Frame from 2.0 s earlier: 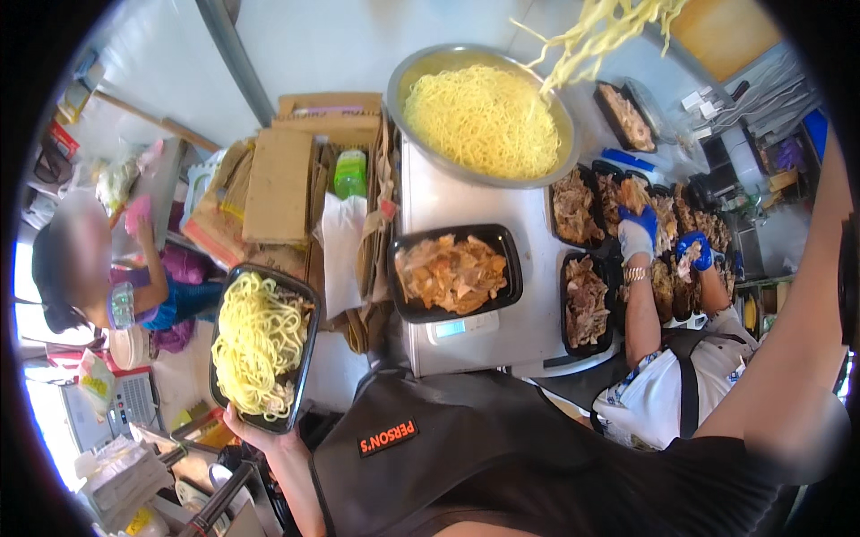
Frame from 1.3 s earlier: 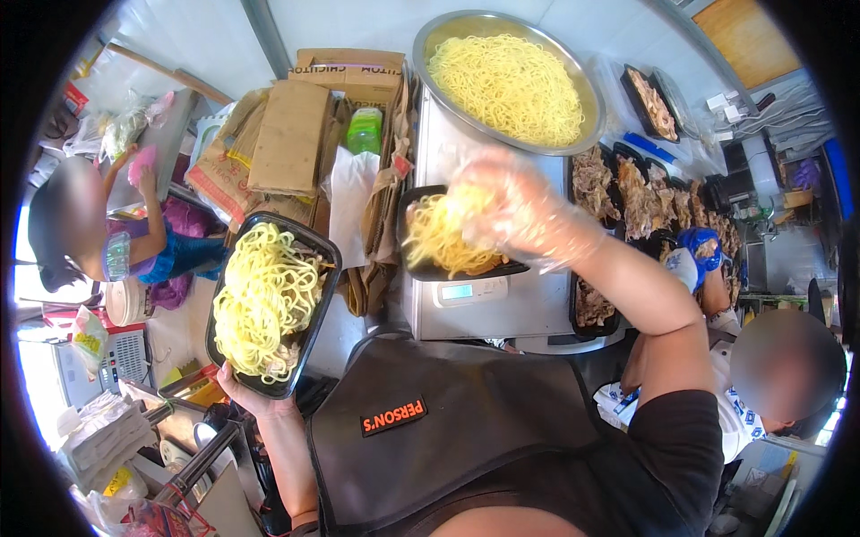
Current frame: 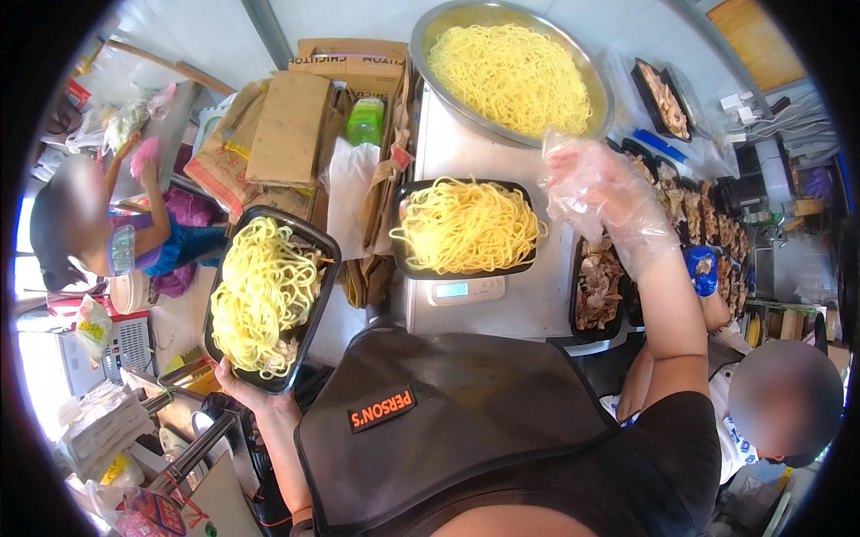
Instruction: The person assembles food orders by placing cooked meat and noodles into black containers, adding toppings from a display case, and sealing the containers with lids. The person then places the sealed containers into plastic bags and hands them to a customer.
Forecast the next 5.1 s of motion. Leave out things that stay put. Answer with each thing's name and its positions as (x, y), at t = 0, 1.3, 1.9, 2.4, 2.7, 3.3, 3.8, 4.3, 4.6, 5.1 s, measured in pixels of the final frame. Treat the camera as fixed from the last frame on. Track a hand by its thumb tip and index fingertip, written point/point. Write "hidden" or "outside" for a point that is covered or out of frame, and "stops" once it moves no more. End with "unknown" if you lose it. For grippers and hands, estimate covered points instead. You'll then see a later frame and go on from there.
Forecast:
black container of noodles and meat: (271, 298) (277, 285) (275, 289) (277, 285) (276, 286) (277, 293) (281, 296) (276, 294) (277, 287) (284, 281)
handful of yellow noodles: hidden outside (607, 29) outside (631, 17) (469, 209) (451, 223) (456, 221) hidden hidden
thin clear plastic bag: hidden hidden hidden hidden hidden hidden hidden (553, 122) (563, 61) (511, 56)
left hand: (220, 356)/(237, 319) (226, 337)/(247, 304) (223, 343)/(242, 305) (224, 338)/(246, 301) (225, 343)/(244, 306) (228, 346)/(246, 311) (232, 349)/(252, 312) (228, 350)/(246, 316) (223, 341)/(243, 313) (228, 331)/(247, 298)

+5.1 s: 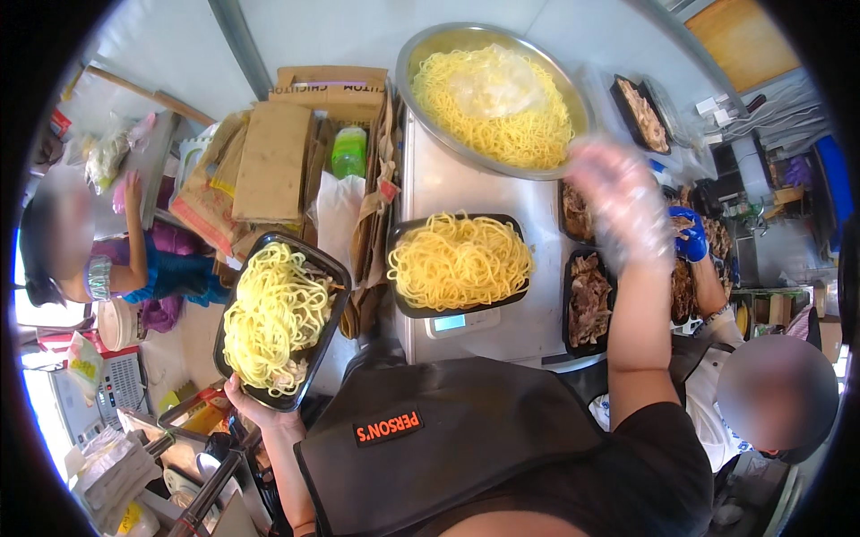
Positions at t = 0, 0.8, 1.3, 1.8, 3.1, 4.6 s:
black container of noodles and meat: (282, 320) (283, 320) (281, 322) (280, 322) (295, 361) (188, 396)
black container of noodles and meat: (460, 264) (460, 264) (460, 264) (460, 264) (459, 258) (146, 259)
few noodle strands: hidden (509, 240) (720, 75) (712, 18) hidden hidden
left hand: (230, 372)/(246, 338) (233, 372)/(250, 338) (231, 372)/(249, 339) (232, 374)/(249, 339) (260, 421)/(268, 374) (185, 449)/(181, 410)
right hand: (576, 172)/(572, 150) (539, 239)/(545, 221) unknown

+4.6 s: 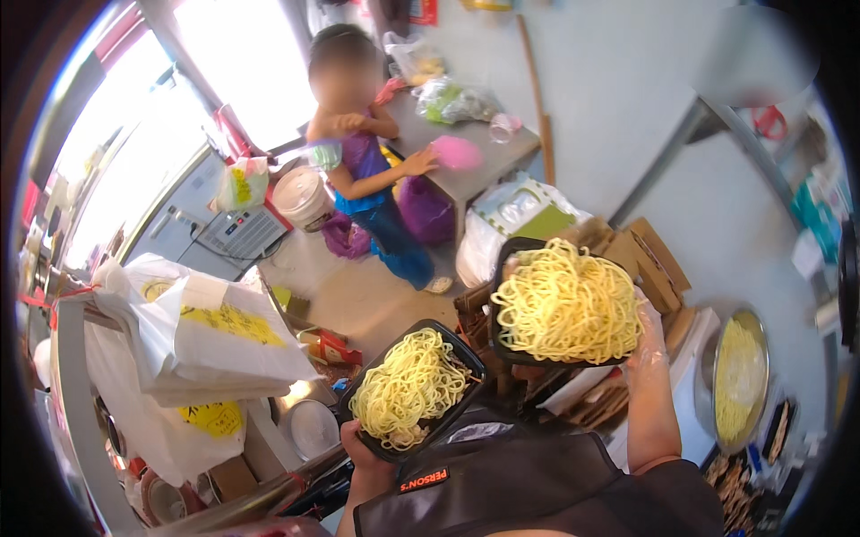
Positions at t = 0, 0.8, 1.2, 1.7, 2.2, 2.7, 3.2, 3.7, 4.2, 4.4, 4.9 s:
black container of noodles and meat: (410, 389) (349, 287) (309, 276) (268, 275) (213, 277) (173, 273) (152, 291) (132, 321) (132, 340) (128, 342) hidden
black container of noodles and meat: (564, 305) (264, 124) (219, 116) (193, 148) (206, 131) (182, 148) (121, 210) (82, 233) (83, 244) (80, 254) (79, 250)
left hand: (353, 420)/(380, 385) (299, 330)/(320, 302) (275, 318)/(294, 293) (252, 317)/(257, 303) (206, 303)/(209, 299) (165, 281)/(170, 290) (149, 302)/(151, 304) (128, 340)/(132, 334) (128, 357)/(134, 352) (125, 359)/(130, 354) unknown
right hand: (633, 290)/(622, 284) (298, 81)/(292, 85) (234, 102)/(219, 105) (213, 115)/(209, 120) (217, 102)/(211, 113) (186, 116)/(183, 127) (125, 179)/(124, 188) (74, 235)/(72, 241) (86, 242)/(86, 246) (82, 256)/(84, 259) (84, 235)/(81, 228)

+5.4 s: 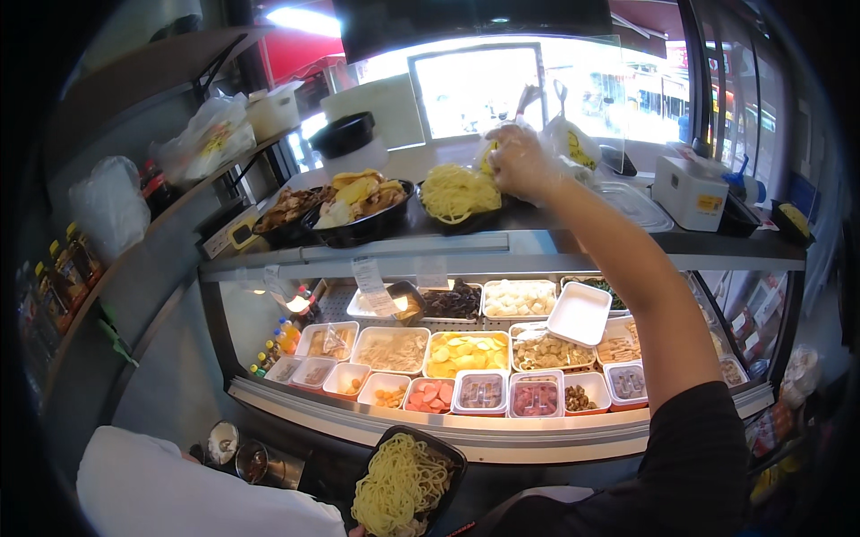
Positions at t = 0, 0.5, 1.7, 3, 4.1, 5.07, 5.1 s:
black container of noodles and meat: hidden hidden (767, 208) (779, 221) (792, 224) hidden hidden
empty black container: (739, 216) (739, 216) (739, 216) (739, 216) (769, 220) (549, 437) (537, 447)
clear plastic lid: (632, 207) (632, 207) (632, 207) (632, 207) (632, 207) (503, 529) outside
right hand: (501, 167)/(500, 161) (500, 253)/(500, 223) (806, 415)/(807, 411) (787, 243)/(792, 234) (789, 254)/(787, 244) (604, 406)/(608, 402) (586, 414)/(589, 408)

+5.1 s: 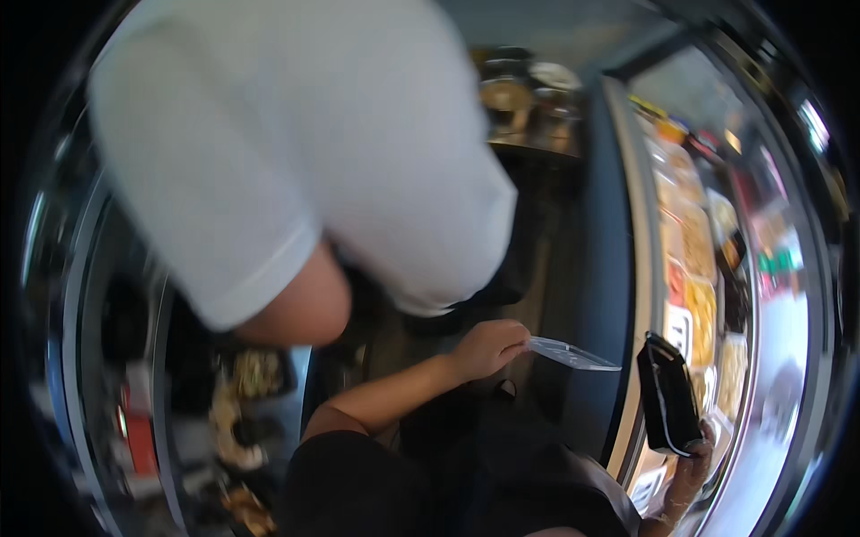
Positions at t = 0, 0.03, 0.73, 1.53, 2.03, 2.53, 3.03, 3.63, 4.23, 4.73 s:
empty black container: (668, 393) (655, 383) (321, 416) (200, 395) hidden hidden hidden hidden hidden hidden
clear plastic lid: (571, 354) (556, 350) (216, 448) (207, 445) (201, 449) (201, 449) (201, 449) (201, 449) hidden hidden
long printed order receipt: hidden hidden (134, 463) (134, 463) (134, 463) (134, 463) (147, 469) (306, 390) (657, 368) (740, 398)
left hand: (522, 352)/(523, 346) (507, 351)/(507, 345) (241, 485)/(231, 479) (193, 452)/(188, 452) (204, 458)/(189, 459) (175, 473)/(164, 486) (161, 473)/(155, 469) (313, 420)/(321, 411) (598, 379)/(602, 388) (706, 373)/(706, 377)
right hand: (685, 449)/(690, 453) (679, 431)/(687, 434) (377, 402)/(366, 392) (239, 387)/(227, 385) (202, 366)/(190, 363) (204, 381)/(195, 372) (228, 395)/(218, 388) (282, 391)/(280, 376) (705, 366)/(701, 338) (736, 375)/(741, 344)

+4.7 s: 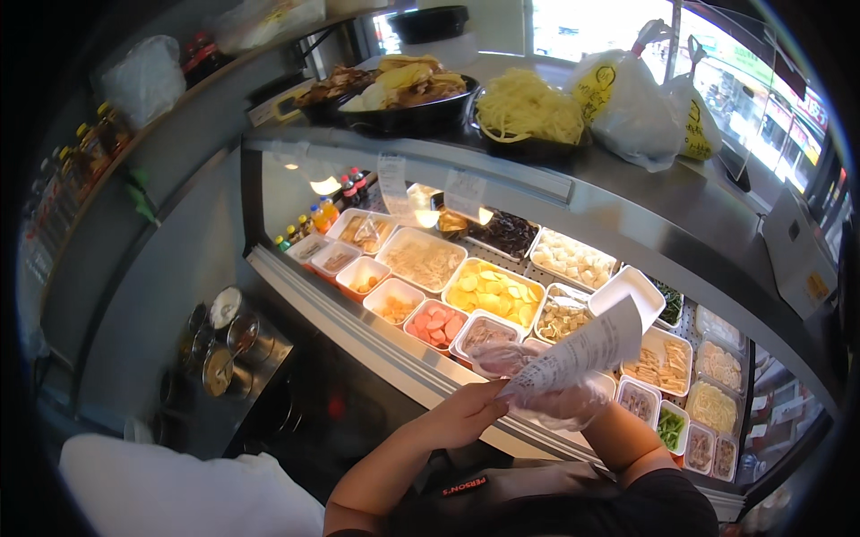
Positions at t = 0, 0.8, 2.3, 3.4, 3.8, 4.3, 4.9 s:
long printed order receipt: (575, 354) (512, 253) (524, 262) stops
short receipt slip: hidden hidden (434, 322) (489, 335) (501, 336) (511, 343) (489, 339)
black container of cooked meat: (329, 94) (329, 94) (329, 94) (329, 94) (352, 94) (303, 116) (193, 232)
left hand: (510, 401)/(524, 386) (500, 312)/(509, 306) (406, 329)/(409, 316) (305, 128)/(300, 130) (308, 89)/(310, 94) (266, 118)/(285, 123) (173, 283)/(186, 267)
right hand: (522, 391)/(496, 356) (504, 278)/(512, 222) (437, 315)/(444, 314) (484, 328)/(495, 326) (501, 329)/(509, 326) (511, 335)/(516, 332) (490, 331)/(494, 327)

